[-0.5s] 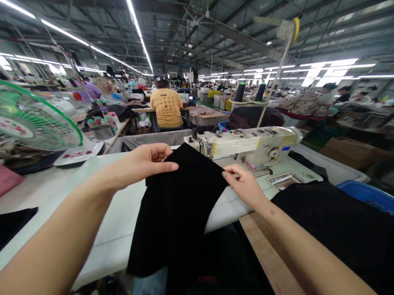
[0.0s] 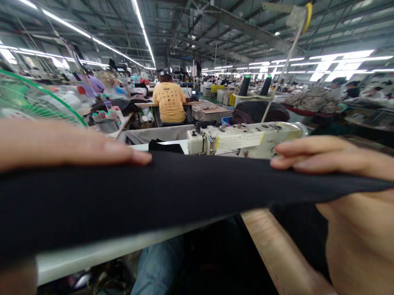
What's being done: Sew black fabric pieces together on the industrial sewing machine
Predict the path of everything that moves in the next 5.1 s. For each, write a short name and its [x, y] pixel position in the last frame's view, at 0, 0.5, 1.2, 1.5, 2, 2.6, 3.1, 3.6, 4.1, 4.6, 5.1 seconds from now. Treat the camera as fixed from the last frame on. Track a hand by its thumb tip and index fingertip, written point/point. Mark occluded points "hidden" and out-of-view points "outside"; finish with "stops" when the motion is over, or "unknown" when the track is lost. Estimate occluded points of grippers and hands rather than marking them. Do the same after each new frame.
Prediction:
black fabric piece: [185, 188] [190, 211] [187, 201] [185, 200] [185, 199] [182, 198] [185, 196] [198, 193] [200, 192] [176, 211] [186, 204]
right hand: [296, 173]/[299, 171] [222, 216]/[224, 224] [213, 188]/[216, 191] [216, 187]/[219, 183] [224, 179]/[224, 177] [224, 179]/[226, 177] [225, 177]/[225, 176] [225, 174]/[227, 176] [226, 174]/[229, 176] [210, 220]/[206, 217] [219, 213]/[213, 216]

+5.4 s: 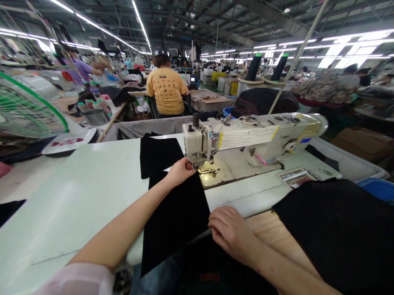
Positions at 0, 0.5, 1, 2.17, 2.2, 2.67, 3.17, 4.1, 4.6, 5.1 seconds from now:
black fabric piece: [177, 215] [177, 218] [172, 200] [167, 161] [166, 161] [157, 150] stops
black fabric piece: [336, 225] [336, 225] [336, 225] [336, 225] [336, 225] [336, 225] [329, 228] outside outside hidden
left hand: [193, 171]/[191, 168] [191, 175]/[191, 170] [197, 229]/[208, 220] [191, 176]/[195, 172] [191, 175]/[195, 171] [171, 164]/[180, 160] [185, 205]/[191, 203] [258, 234]/[270, 200] [262, 210]/[253, 217] [285, 216]/[277, 167]
right hand: [214, 227]/[209, 231] [218, 231]/[207, 229] [216, 224]/[205, 222] [206, 186]/[199, 182] [208, 187]/[200, 183] [315, 222]/[316, 225] [318, 231]/[323, 236] [367, 217]/[361, 219] outside/[388, 185] outside/[378, 176]

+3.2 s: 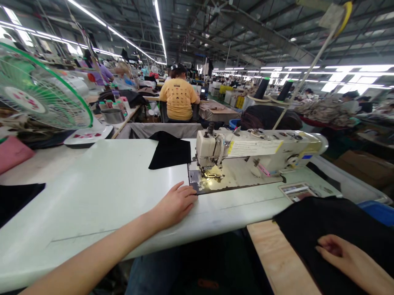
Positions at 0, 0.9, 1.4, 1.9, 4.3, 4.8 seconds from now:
black fabric piece: [329, 238] outside outside outside [210, 189] [205, 180]
left hand: [194, 203]/[199, 202] [262, 234]/[275, 203] [266, 212]/[258, 220] [289, 216]/[282, 173] [192, 162]/[181, 151] unknown
right hand: [320, 245]/[324, 250] [361, 224]/[357, 228] [386, 194]/[379, 197] [385, 178]/[366, 185] [248, 160]/[245, 160] [301, 171]/[284, 161]

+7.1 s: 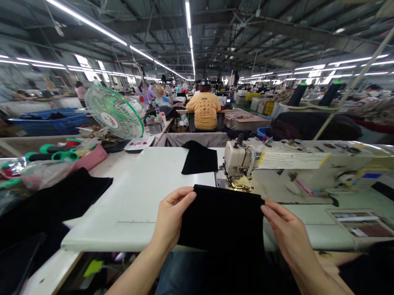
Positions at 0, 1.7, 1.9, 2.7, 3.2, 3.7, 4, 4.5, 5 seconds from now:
black fabric piece: [222, 220] [210, 223] [199, 212] [207, 217] [208, 218] [207, 199] [207, 188] [205, 171] [203, 167]
left hand: [196, 194]/[194, 192] [191, 190]/[182, 193] unknown
right hand: [262, 208]/[260, 202] [266, 208]/[270, 201] [253, 237]/[254, 224] [248, 238]/[242, 238] [251, 242]/[240, 236] [248, 233]/[237, 227] [244, 219]/[235, 214] [237, 195]/[232, 193] [260, 208]/[253, 198]

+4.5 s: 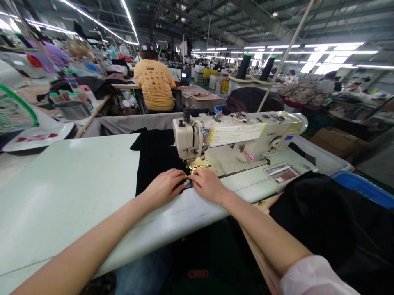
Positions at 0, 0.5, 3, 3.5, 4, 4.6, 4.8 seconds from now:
black fabric piece: [159, 161] [156, 157] [145, 144] stops
black fabric piece: [323, 217] [323, 217] [221, 210] [185, 215] [158, 218] [155, 200] [156, 219]
left hand: [185, 184]/[188, 182] [182, 172]/[185, 165] unknown
right hand: [193, 181]/[188, 180] [213, 190]/[206, 182] [254, 199]/[253, 190] unknown

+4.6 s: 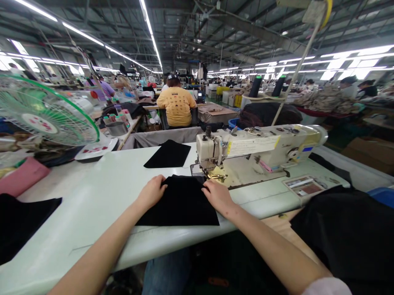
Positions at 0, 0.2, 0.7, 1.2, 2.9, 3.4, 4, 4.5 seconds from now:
black fabric piece: [180, 202] [182, 219] [191, 217] [196, 214] [167, 236] [192, 231] [191, 213] [189, 198]
left hand: [165, 186]/[165, 186] [165, 196]/[165, 198] [160, 202]/[163, 198] [163, 194]/[163, 194] unknown
right hand: [204, 190]/[203, 193] [208, 201]/[211, 202] [215, 187]/[213, 185] [232, 189]/[233, 185] [223, 254]/[221, 255] [232, 233]/[223, 237] [226, 225]/[219, 227] [228, 230]/[217, 226]

